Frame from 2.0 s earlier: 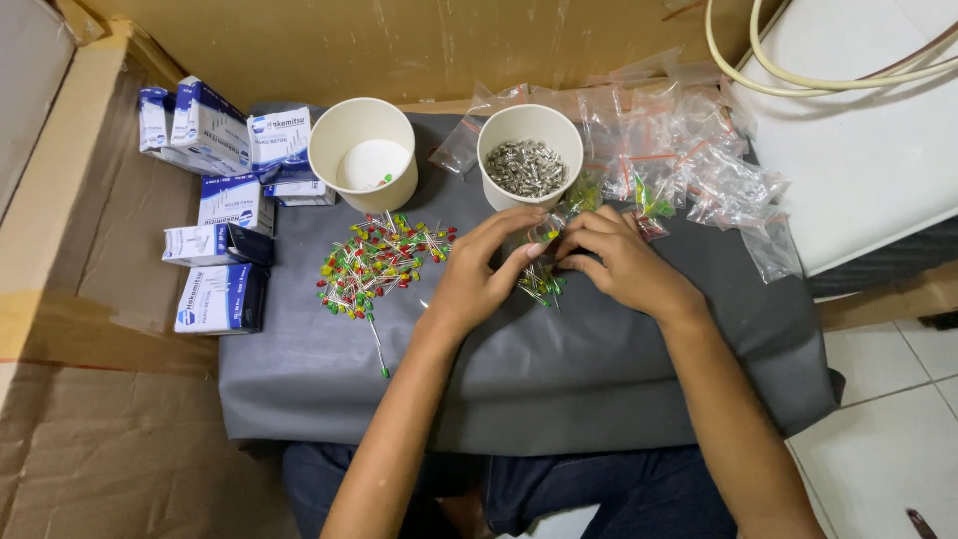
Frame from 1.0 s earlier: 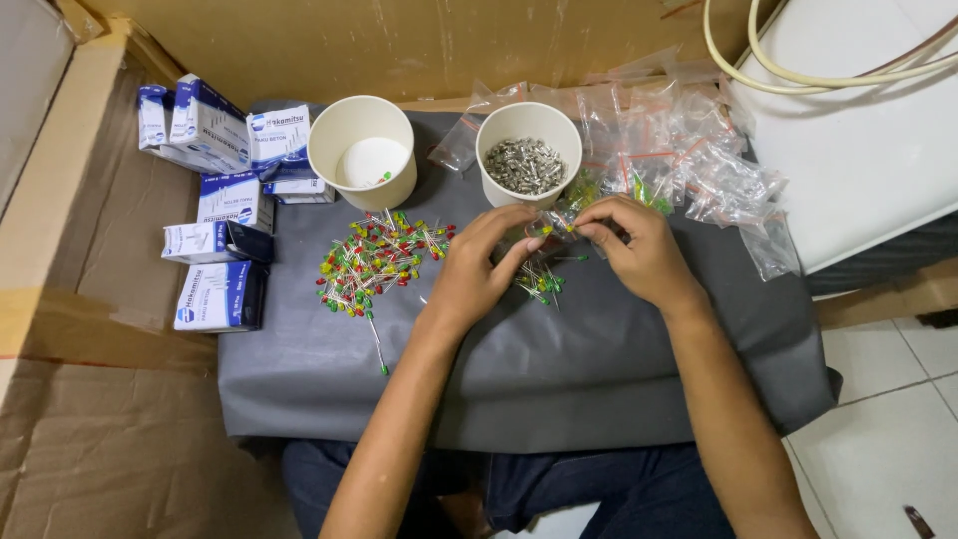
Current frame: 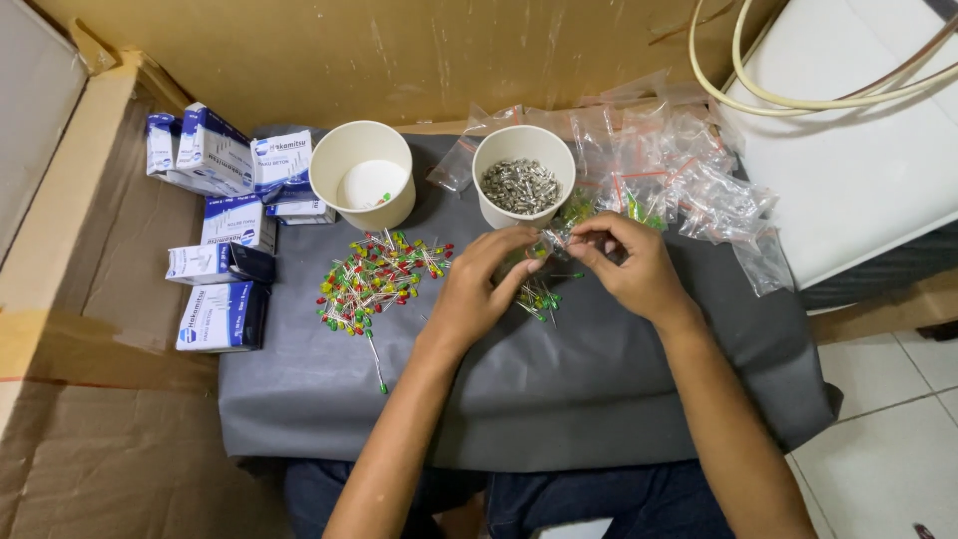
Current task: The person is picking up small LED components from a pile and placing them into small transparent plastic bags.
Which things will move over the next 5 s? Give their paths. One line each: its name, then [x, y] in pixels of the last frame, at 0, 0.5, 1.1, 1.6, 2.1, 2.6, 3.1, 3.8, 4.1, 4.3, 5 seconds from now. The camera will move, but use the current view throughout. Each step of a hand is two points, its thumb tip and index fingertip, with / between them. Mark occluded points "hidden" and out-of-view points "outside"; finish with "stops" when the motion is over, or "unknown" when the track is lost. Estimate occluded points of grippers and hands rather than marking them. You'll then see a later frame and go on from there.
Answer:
small clear zip bag of yellow and green LEDs: [542, 250] [540, 250] [540, 250] [545, 257] [546, 259] [524, 248] [506, 250] [534, 249] [542, 260] [541, 265] [538, 255]
green LED: hidden hidden hidden hidden hidden hidden [544, 295] [567, 247] [568, 252] [555, 261] hidden
left hand: [538, 264]/[538, 241] [537, 261]/[537, 241] [537, 263]/[536, 243] [543, 271]/[544, 248] [547, 274]/[548, 252] [517, 249]/[525, 229] [497, 236]/[499, 217] [537, 267]/[529, 232] [546, 277]/[544, 249] [546, 281]/[546, 257] [536, 268]/[534, 246]
right hand: [571, 250]/[576, 237] [568, 275]/[578, 273] [572, 252]/[575, 255] [578, 242]/[575, 248] [563, 260]/[570, 250] [551, 300]/[552, 278] [550, 295]/[553, 289] [569, 257]/[574, 241] [575, 252]/[586, 244] [561, 263]/[568, 258] [564, 261]/[571, 233]

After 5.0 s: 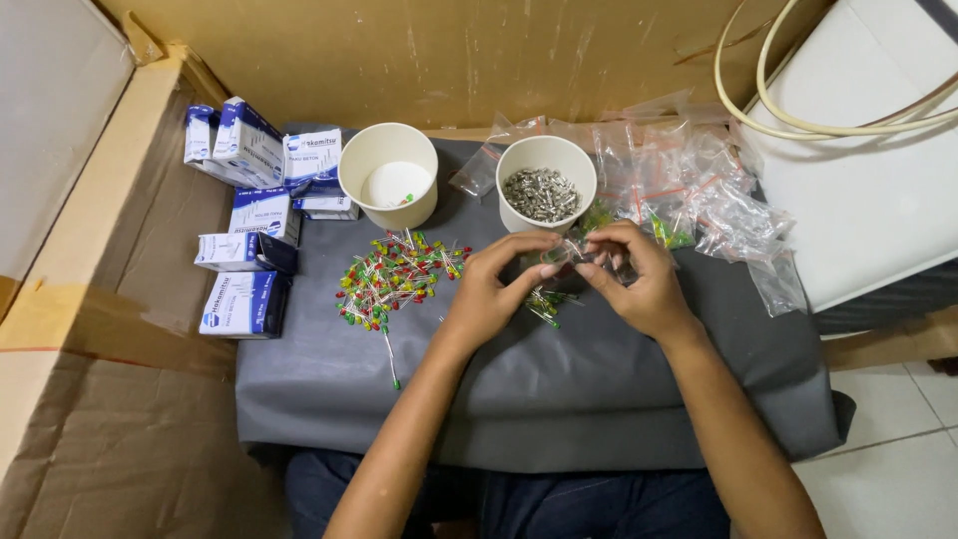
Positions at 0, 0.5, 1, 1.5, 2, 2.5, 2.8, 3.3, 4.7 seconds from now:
small clear zip bag of yellow and green LEDs: [557, 258] [536, 254] [538, 256] [551, 259] [557, 262] [564, 267] [553, 257] [547, 252] [558, 260]
left hand: [555, 270]/[554, 249] [536, 256]/[533, 232] [539, 259]/[537, 235] [548, 267]/[545, 243] [554, 271]/[552, 248] [563, 282]/[564, 259] [550, 265]/[550, 247] [546, 259]/[545, 239] [560, 275]/[559, 254]
right hand: [581, 265]/[589, 239] [552, 317]/[557, 300] [558, 305]/[559, 299] [560, 295]/[563, 296] [588, 258]/[591, 250] [581, 264]/[589, 249] [577, 279]/[576, 262] [572, 293]/[575, 291] [589, 269]/[588, 248]

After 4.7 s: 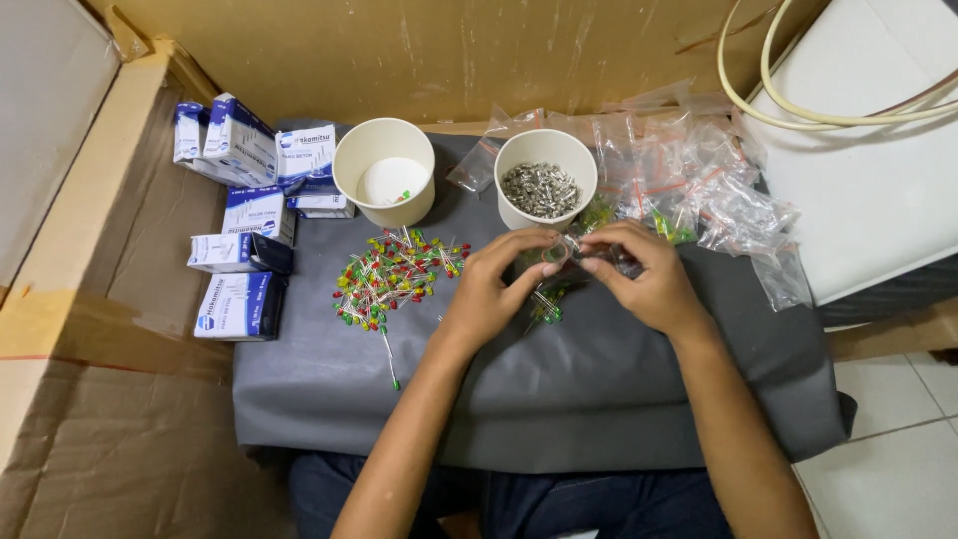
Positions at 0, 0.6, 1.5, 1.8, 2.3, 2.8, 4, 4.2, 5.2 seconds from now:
small clear zip bag of yellow and green LEDs: [554, 252] [550, 250] [561, 256] [559, 253] [545, 248] [545, 247] [550, 250] [555, 255] [515, 245]
green LED: hidden [575, 269] [591, 244] [581, 244] hidden hidden hidden hidden hidden
green LED: hidden hidden hidden hidden hidden [543, 311] [590, 242] [587, 245] hidden
left hand: [556, 267]/[554, 245] [552, 261]/[550, 239] [560, 270]/[559, 248] [556, 266]/[556, 244] [543, 256]/[545, 238] [544, 255]/[545, 236] [548, 259]/[548, 239] [556, 266]/[556, 245] [503, 233]/[509, 211]
right hand: [585, 260]/[585, 239] [580, 268]/[581, 266] [591, 248]/[600, 240] [590, 246]/[594, 228] [548, 306]/[555, 290] [549, 313]/[554, 300] [592, 241]/[596, 240] [591, 241]/[595, 240] [549, 306]/[549, 288]

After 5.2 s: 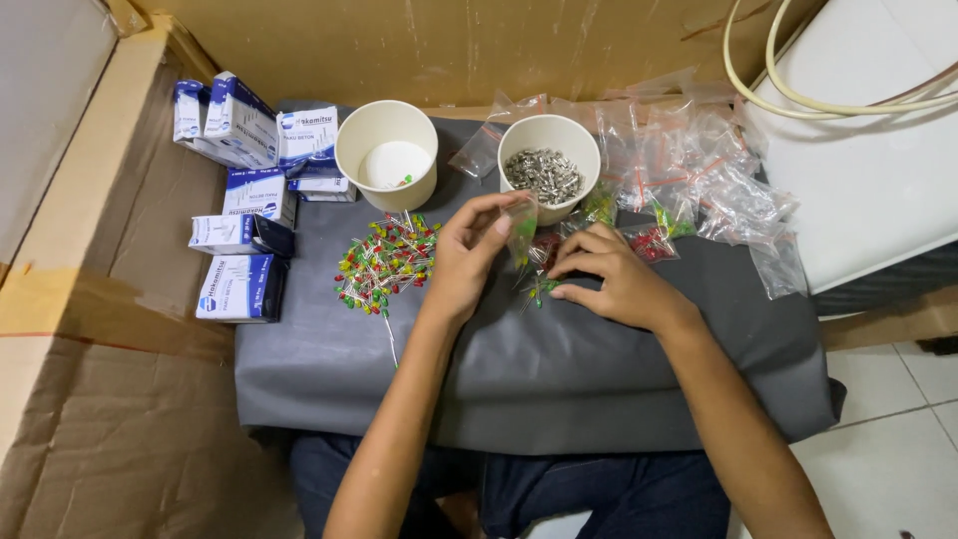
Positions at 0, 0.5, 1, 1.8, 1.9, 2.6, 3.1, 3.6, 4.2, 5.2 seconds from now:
small clear zip bag of yellow and green LEDs: [521, 231] [526, 235] [529, 236] [552, 238] [556, 242] [547, 241] [533, 240] [544, 236] [564, 253] [549, 241]
green LED: [549, 286] [548, 285] [560, 273] [591, 233] [595, 232] hidden hidden hidden hidden hidden
left hand: [510, 218]/[516, 196] [521, 225]/[522, 200] [526, 227]/[526, 202] [555, 248]/[553, 219] [558, 255]/[556, 225] [550, 246]/[550, 219] [535, 233]/[535, 213] [546, 240]/[543, 218] [563, 266]/[565, 242] [551, 249]/[550, 228]
right hand: [552, 293]/[552, 276] [553, 287]/[555, 279] [565, 268]/[561, 267] [594, 234]/[608, 220] [596, 235]/[614, 222] [575, 257]/[577, 247] [563, 280]/[571, 274] [576, 256]/[579, 253] [588, 245]/[595, 241] [573, 265]/[578, 261]

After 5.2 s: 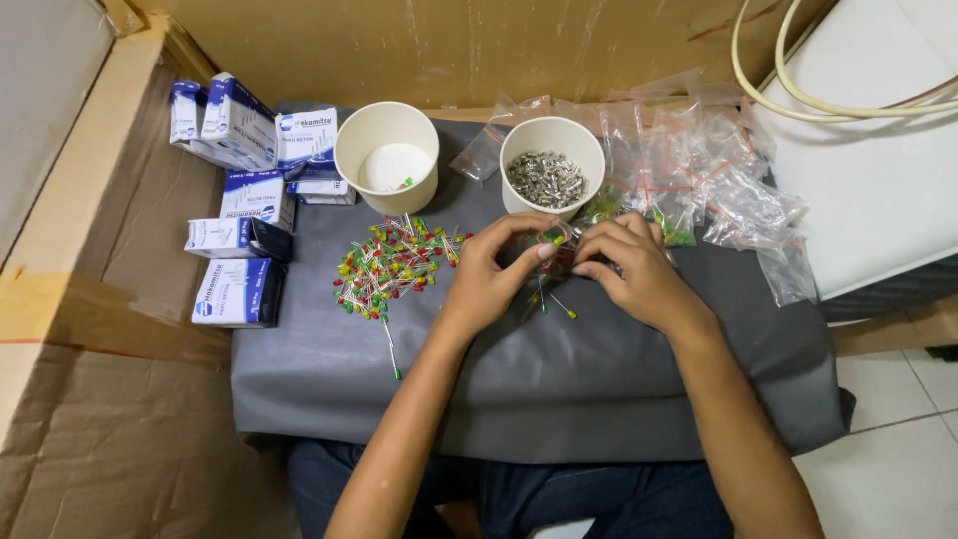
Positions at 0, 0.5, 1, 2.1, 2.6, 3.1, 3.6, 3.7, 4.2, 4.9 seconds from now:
yellow LED: [569, 313] [569, 313] [569, 313] [586, 249] [581, 251] [596, 232] [571, 243] hidden hidden hidden
left hand: [553, 250]/[552, 229] [561, 260]/[560, 237] [566, 268]/[564, 243] [556, 248]/[553, 229] [560, 248]/[559, 226] [561, 254]/[558, 232] [558, 262]/[556, 239] [553, 263]/[550, 241] [554, 256]/[550, 233] [554, 253]/[551, 234]
right hand: [574, 266]/[580, 262] [602, 237]/[608, 236] [583, 248]/[588, 244] [585, 247]/[589, 243] [583, 244]/[588, 243] [597, 237]/[599, 233] [576, 244]/[573, 227] [576, 239]/[578, 218] [574, 244]/[571, 239] [579, 247]/[572, 241]

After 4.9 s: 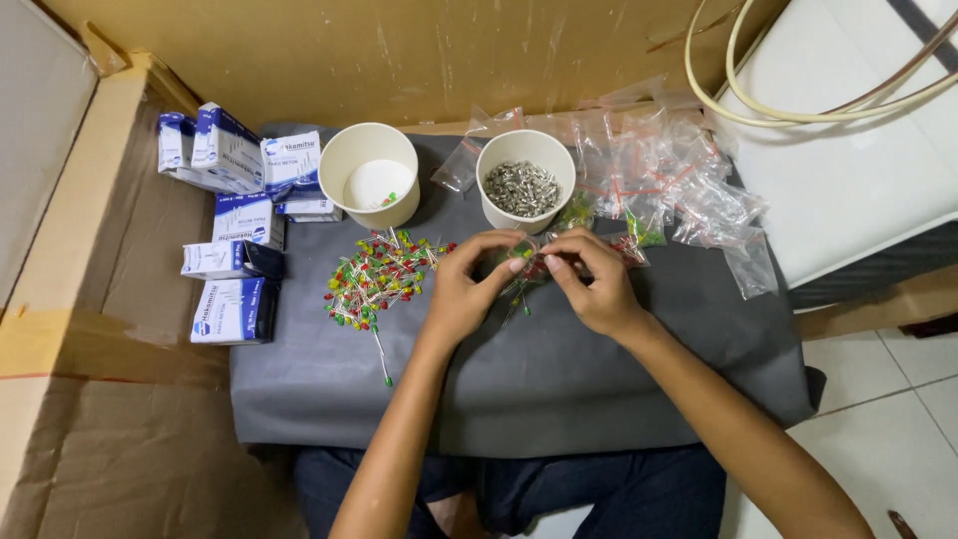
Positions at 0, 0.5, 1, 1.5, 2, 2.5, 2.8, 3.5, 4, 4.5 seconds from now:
small clear zip bag of yellow and green LEDs: [522, 253] [510, 247] [509, 248] [513, 243] [513, 249] [514, 248] [515, 249] [509, 247] stops
left hand: [525, 263]/[521, 245] [512, 255]/[505, 236] [513, 255]/[506, 234] [515, 254]/[508, 233] [517, 257]/[510, 237] [518, 259]/[513, 238] [519, 259]/[514, 239] [510, 257]/[506, 237] stops
right hand: [549, 256]/[543, 250] [542, 281]/[545, 278] [534, 289]/[536, 284] [544, 271]/[542, 273] [549, 229]/[540, 228] [544, 233]/[546, 229] [530, 239]/[527, 237] [545, 234]/[544, 225] [515, 291]/[521, 259] [518, 300]/[520, 288]

